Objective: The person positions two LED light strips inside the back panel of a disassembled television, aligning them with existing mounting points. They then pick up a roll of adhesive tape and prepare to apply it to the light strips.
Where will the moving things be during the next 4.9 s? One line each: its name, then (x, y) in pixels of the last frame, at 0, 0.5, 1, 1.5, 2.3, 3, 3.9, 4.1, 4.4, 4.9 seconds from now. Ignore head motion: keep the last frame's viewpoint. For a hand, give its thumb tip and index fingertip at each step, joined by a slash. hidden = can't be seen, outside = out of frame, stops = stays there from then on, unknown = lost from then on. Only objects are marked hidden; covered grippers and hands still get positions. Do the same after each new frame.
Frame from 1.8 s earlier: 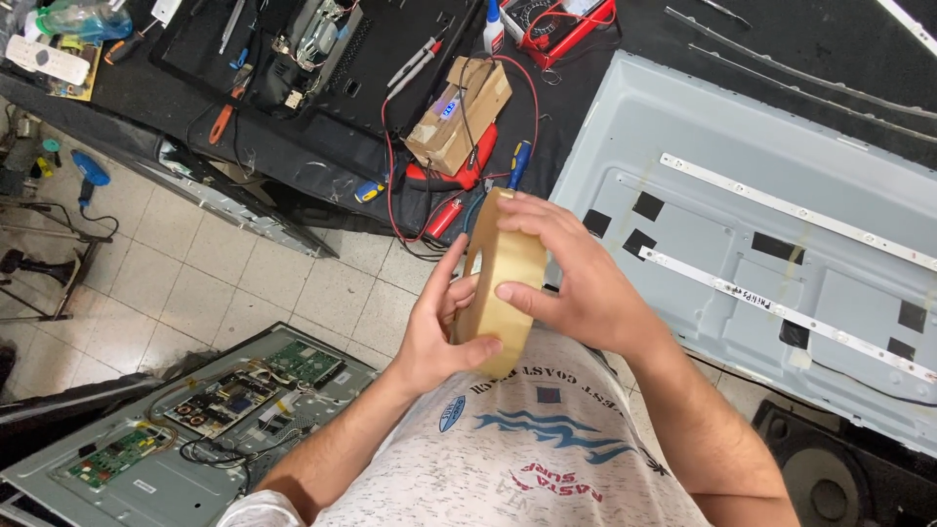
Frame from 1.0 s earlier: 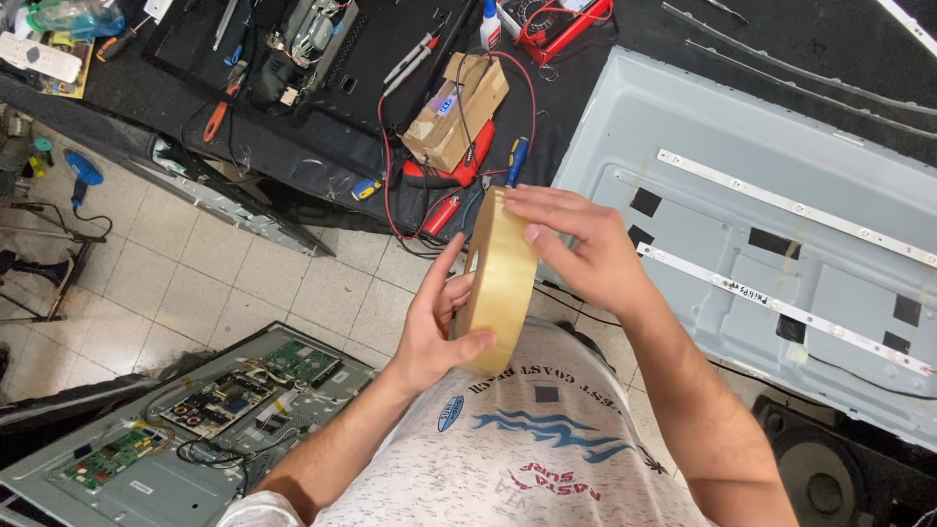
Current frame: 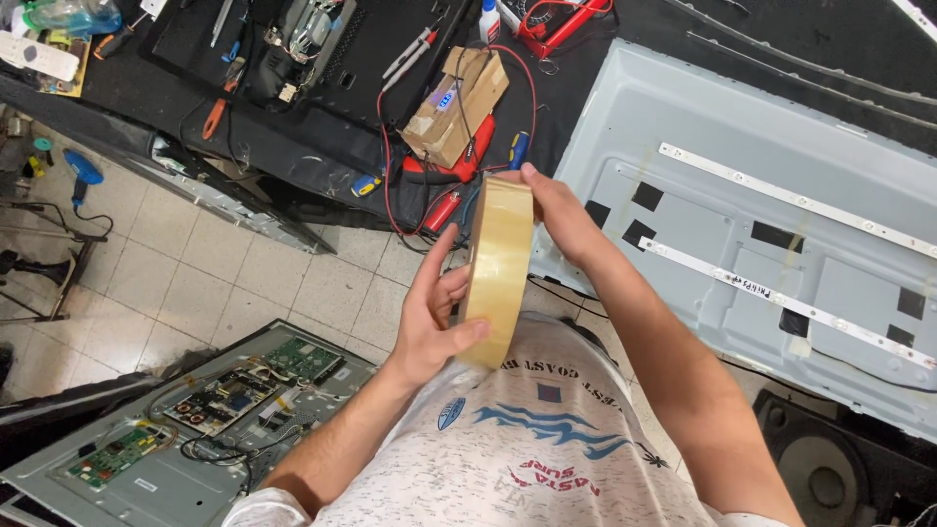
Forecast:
large roll of yellowish adhesive tape: (493, 272) (486, 271) (476, 282) (473, 295) (474, 296) (484, 292) (470, 258) (481, 270) (476, 276) (470, 282)
left hand: (491, 333)/(451, 226) (475, 298)/(448, 213) (446, 308)/(450, 229) (459, 342)/(452, 248) (461, 354)/(449, 255) (486, 346)/(461, 254) (384, 248)/(426, 186) (445, 284)/(435, 195) (445, 281)/(439, 216) (450, 296)/(440, 228)
right hand: (521, 163)/(490, 178) (516, 195)/(482, 183) (534, 205)/(498, 185) (500, 289)/(487, 252) (515, 209)/(494, 189) (513, 280)/(490, 237) (500, 186)/(484, 232) (500, 227)/(498, 272) (519, 236)/(515, 208) (465, 293)/(440, 245)

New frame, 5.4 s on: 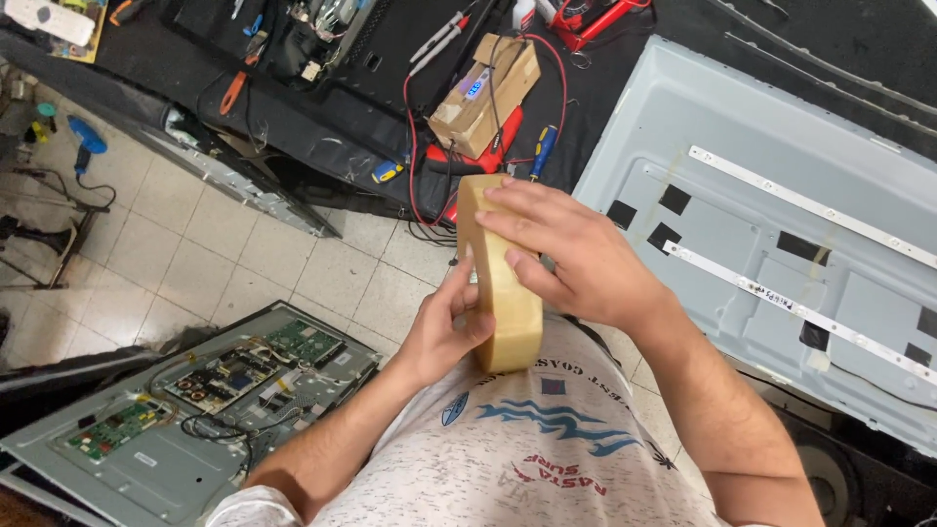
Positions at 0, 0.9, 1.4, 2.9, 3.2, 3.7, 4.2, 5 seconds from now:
large roll of yellowish adhesive tape: (499, 274) (503, 260) (530, 272) (506, 262) (511, 263) (514, 263) (513, 256) (507, 259)
left hand: (495, 325)/(480, 253) (531, 368)/(501, 254) (537, 327)/(527, 243) (512, 331)/(508, 263) (515, 340)/(511, 266) (515, 345)/(513, 270) (519, 337)/(510, 262) (519, 348)/(504, 268)
right hand: (512, 249)/(478, 219) (515, 272)/(493, 219) (552, 182)/(519, 171) (515, 281)/(496, 221) (538, 252)/(507, 229) (554, 265)/(522, 237) (511, 293)/(516, 238) (521, 293)/(545, 290)

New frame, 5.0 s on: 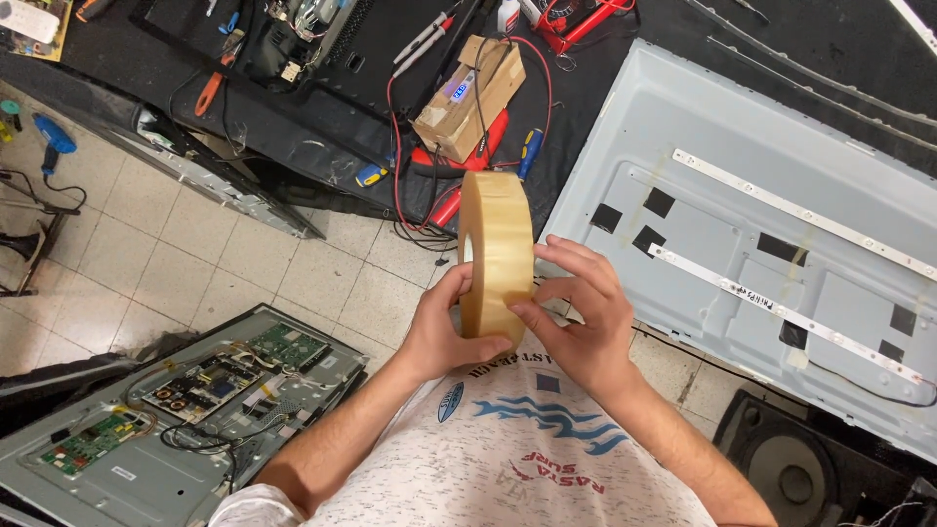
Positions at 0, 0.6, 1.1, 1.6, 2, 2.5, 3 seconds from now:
large roll of yellowish adhesive tape: (496, 263) (495, 248) (503, 261) (491, 269) (489, 270) (488, 255) (518, 254)
left hand: (509, 352)/(493, 271) (504, 315)/(494, 240) (512, 301)/(509, 246) (463, 251)/(501, 245) (457, 283)/(493, 252) (503, 317)/(489, 243) (521, 319)/(526, 225)
right hand: (510, 298)/(535, 296) (528, 245)/(532, 233) (549, 203)/(541, 194) (532, 218)/(524, 193) (528, 196)/(518, 186) (481, 266)/(473, 238) (516, 192)/(515, 184)

